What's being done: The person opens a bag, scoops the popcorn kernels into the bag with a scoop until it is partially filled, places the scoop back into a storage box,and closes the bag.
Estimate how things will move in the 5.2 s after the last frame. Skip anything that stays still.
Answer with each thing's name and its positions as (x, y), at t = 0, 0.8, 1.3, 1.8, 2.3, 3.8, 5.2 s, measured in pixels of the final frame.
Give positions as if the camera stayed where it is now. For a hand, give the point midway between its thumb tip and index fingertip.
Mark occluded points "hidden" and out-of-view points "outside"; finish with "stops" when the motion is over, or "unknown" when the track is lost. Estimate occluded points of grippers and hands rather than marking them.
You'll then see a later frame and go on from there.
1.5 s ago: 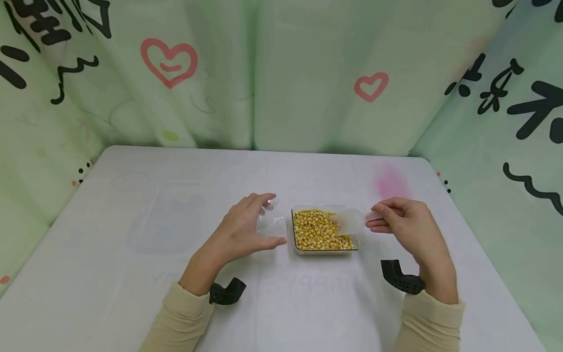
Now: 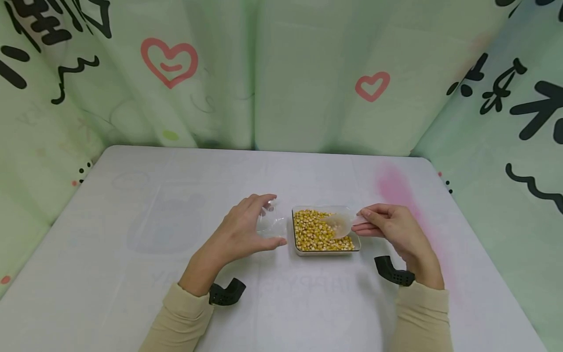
translucent plastic scoop: (341, 224) (336, 225) (329, 224) (330, 225) (333, 224) stops
right hand: (365, 213) (358, 212) (351, 212) (351, 212) (357, 212) (358, 210) (367, 207)

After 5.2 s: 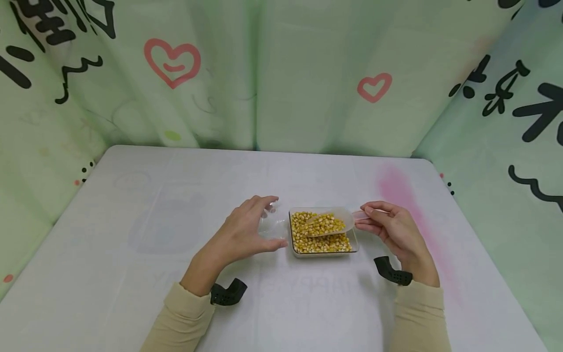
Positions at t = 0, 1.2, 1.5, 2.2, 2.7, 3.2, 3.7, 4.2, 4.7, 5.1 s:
translucent plastic scoop: (337, 222) (335, 216) (327, 215) (318, 216) stops
left hand: (289, 220) (295, 225) (299, 227) (302, 225) stops
right hand: (369, 208) (371, 203) (365, 202) (354, 202) stops

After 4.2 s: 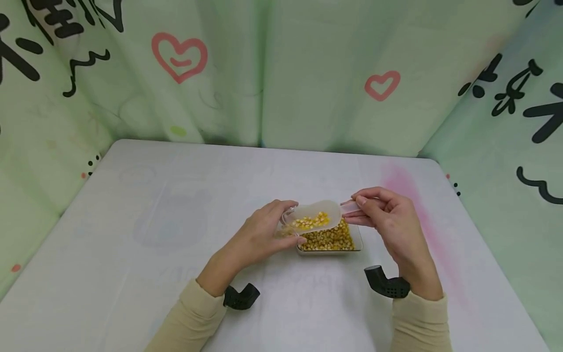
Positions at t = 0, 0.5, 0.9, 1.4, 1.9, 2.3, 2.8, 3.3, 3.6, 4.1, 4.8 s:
translucent plastic scoop: (320, 215) (321, 215) (321, 214) (324, 210) (323, 210) (323, 211) (335, 204) (348, 197) stops
right hand: (359, 200) (360, 199) (360, 199) (365, 195) (364, 196) (363, 197) (379, 192) (394, 190) (396, 191) (392, 190) (391, 191)

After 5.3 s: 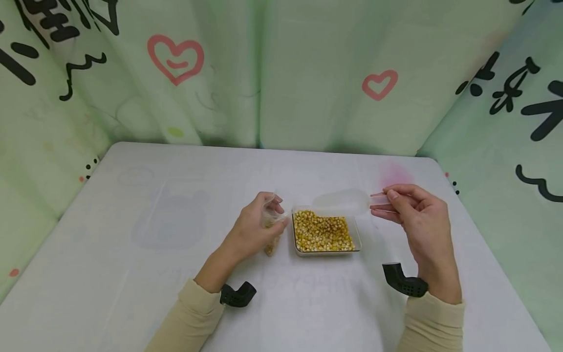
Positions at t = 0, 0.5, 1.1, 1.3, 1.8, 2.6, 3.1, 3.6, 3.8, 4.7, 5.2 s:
translucent plastic scoop: (347, 201) (347, 205) (350, 207) (350, 209) (352, 212) (348, 221) (357, 215) (356, 217) (353, 218) (346, 221) (346, 222)
right hand: (389, 191) (389, 193) (391, 195) (389, 196) (387, 198) (380, 205) (390, 199) (384, 201) (380, 202) (372, 204) (372, 205)

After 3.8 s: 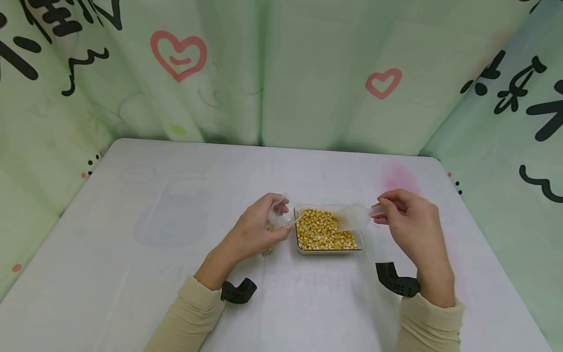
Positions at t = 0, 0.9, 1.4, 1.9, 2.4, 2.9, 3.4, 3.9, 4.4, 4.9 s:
translucent plastic scoop: (355, 217) (349, 220) (348, 220) (344, 220) (338, 221) stops
right hand: (383, 201) (375, 203) (375, 204) (371, 207) (365, 207) stops

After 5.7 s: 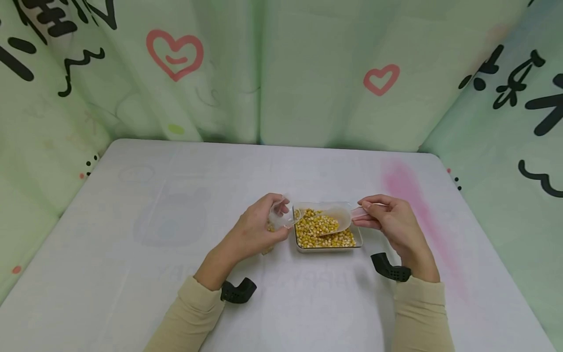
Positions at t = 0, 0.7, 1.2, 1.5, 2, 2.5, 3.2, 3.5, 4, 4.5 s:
translucent plastic scoop: (338, 219) (339, 218) (339, 217) (339, 214) (340, 210) (341, 208) (333, 208) (328, 208) stops
right hand: (366, 202) (367, 202) (369, 201) (372, 200) (378, 195) (381, 193) (374, 191) (368, 191) stops

